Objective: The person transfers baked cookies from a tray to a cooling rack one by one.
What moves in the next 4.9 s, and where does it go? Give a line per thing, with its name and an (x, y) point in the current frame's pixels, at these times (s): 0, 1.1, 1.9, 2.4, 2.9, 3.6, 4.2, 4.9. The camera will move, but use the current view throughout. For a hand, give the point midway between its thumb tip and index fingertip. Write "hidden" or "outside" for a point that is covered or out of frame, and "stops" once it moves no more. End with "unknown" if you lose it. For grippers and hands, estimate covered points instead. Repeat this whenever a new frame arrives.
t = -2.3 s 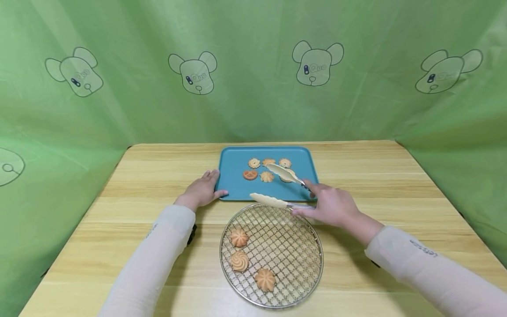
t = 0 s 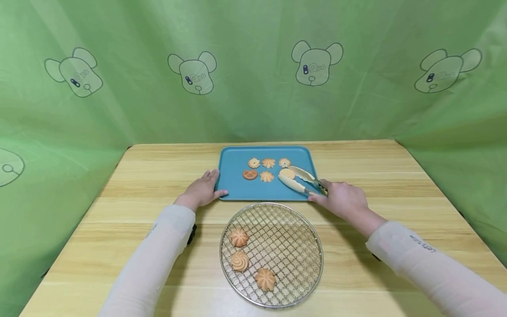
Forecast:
metal tongs with cream tips: (309, 185) (308, 188) (309, 205) (314, 218) (317, 230) (321, 245) (323, 249) (320, 240)
round dotted biscuit: (287, 174) (280, 179) (277, 201) (279, 219) (282, 238) (288, 263) (290, 269) (290, 269)
right hand: (326, 188) (328, 191) (330, 206) (334, 218) (336, 229) (341, 241) (341, 243) (339, 235)

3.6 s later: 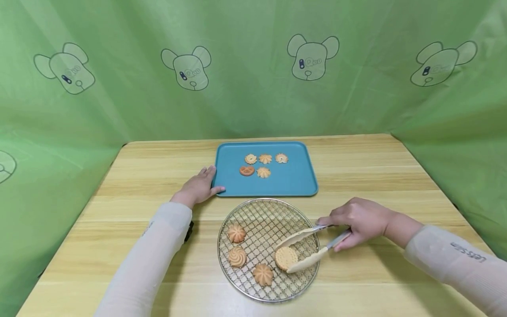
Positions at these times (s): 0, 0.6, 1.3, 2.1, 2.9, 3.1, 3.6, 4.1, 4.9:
metal tongs with cream tips: (318, 240) (320, 244) (317, 235) (306, 211) (299, 186) (298, 184) (291, 181) (287, 179) (287, 178)
right hand: (337, 236) (338, 238) (336, 230) (324, 208) (320, 187) (318, 184) (310, 181) (306, 179) (306, 179)

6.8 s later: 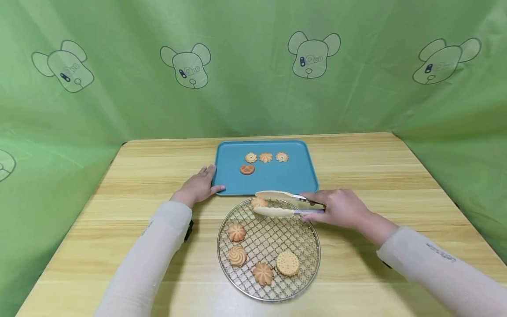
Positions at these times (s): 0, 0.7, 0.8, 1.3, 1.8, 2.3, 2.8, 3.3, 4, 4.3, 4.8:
metal tongs with cream tips: (292, 204) (294, 222) (294, 224) (294, 228) (295, 229) (293, 221) (287, 208) (281, 195) (276, 182) (274, 181) (271, 179)
ridged flower-shaped cookie: (260, 204) (258, 229) (258, 232) (260, 240) stops
right hand: (314, 206) (314, 221) (314, 222) (314, 225) (315, 225) (311, 218) (307, 208) (301, 195) (294, 182) (292, 182) (287, 179)

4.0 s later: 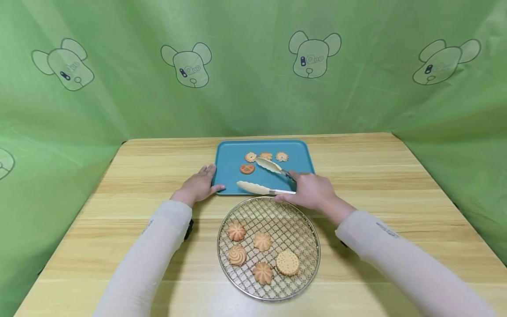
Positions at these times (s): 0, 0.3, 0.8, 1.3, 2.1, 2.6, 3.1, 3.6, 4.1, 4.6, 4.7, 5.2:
metal tongs with cream tips: (276, 181) (274, 181) (271, 178) (269, 177) (269, 175) (272, 175) (278, 178) (280, 187) (277, 196) (276, 206) (277, 207) (279, 210)
pretzel-shaped cookie: (247, 169) (247, 169) (247, 169) (247, 169) (248, 167) (249, 167) (252, 170) (251, 181) (245, 193) (245, 206) (245, 208) (244, 214)
right hand: (294, 182) (292, 181) (287, 179) (286, 179) (286, 177) (289, 177) (297, 181) (299, 190) (297, 199) (298, 207) stops

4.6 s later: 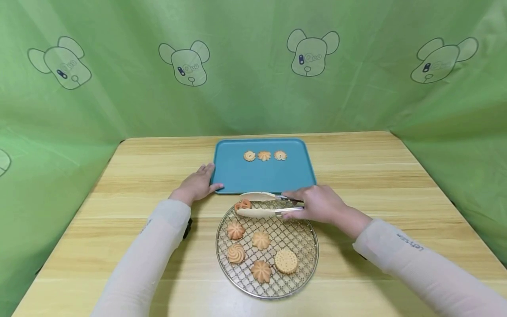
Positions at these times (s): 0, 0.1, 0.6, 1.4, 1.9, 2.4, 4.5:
metal tongs with cream tips: (275, 204) (276, 205) (277, 209) (277, 201) (278, 192) (281, 185) (301, 167)
right hand: (296, 205) (296, 206) (296, 209) (297, 200) (297, 192) (301, 185) (317, 168)

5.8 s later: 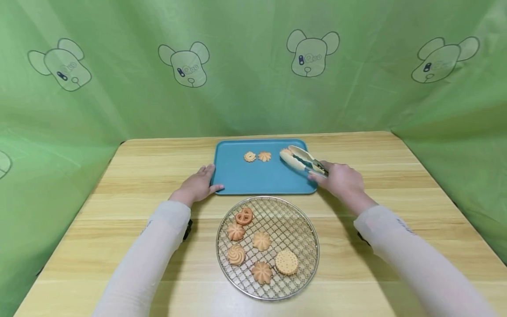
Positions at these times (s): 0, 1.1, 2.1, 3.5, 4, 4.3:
metal tongs with cream tips: (308, 165) (314, 180) (324, 198) (332, 219) stops
scalloped cookie with center hole: (286, 153) (284, 172) (287, 198) (295, 232) (297, 238) (296, 239)
right hand: (326, 169) (337, 183) (345, 200) (352, 218) stops

